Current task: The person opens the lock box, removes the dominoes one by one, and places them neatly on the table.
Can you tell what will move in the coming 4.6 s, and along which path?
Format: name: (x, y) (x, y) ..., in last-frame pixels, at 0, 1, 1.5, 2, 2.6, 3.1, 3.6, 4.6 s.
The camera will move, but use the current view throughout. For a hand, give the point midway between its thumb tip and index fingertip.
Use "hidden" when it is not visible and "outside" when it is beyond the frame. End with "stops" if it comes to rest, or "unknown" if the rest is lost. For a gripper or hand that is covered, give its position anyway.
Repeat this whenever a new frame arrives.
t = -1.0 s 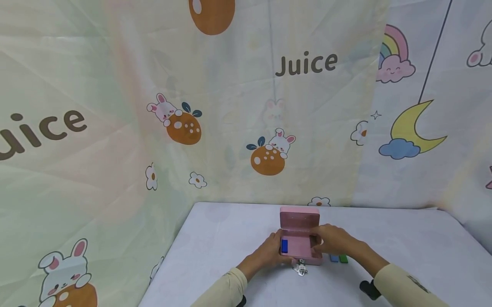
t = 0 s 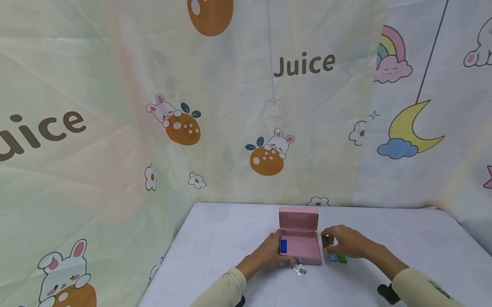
brown domino: (325, 241) (345, 243) (348, 247) (349, 251) stops
right hand: (326, 247) (345, 249) (348, 253) (350, 256) (351, 257) (350, 256) (337, 251) (305, 246)

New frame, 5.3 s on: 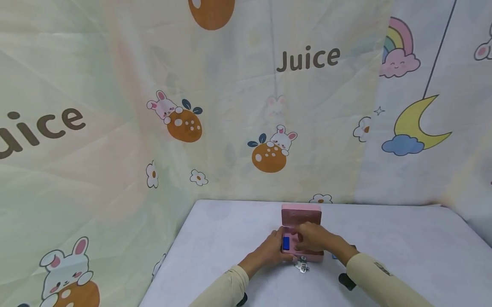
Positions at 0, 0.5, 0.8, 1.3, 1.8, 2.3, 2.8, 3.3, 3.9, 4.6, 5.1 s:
dark blue domino: (286, 243) (286, 243) (286, 243) (286, 243) (286, 243) (286, 242) (287, 242) (289, 240) (290, 239) (300, 239) (305, 237)
right hand: (295, 244) (292, 247) (290, 247) (289, 248) (286, 248) (286, 247) (287, 246) (289, 246) (289, 245) (298, 243) (303, 241)

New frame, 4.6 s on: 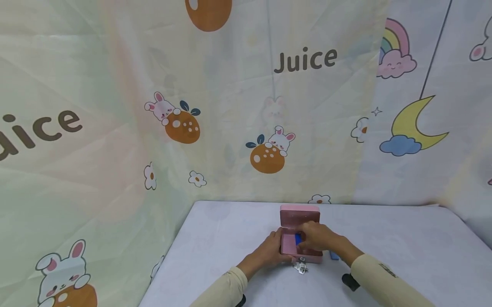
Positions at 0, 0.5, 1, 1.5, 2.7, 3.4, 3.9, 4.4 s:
dark blue domino: (298, 240) (303, 238) (310, 238) (318, 237) (348, 244) (361, 248) stops
right hand: (297, 244) (302, 242) (310, 244) (317, 243) (348, 250) (362, 253) stops

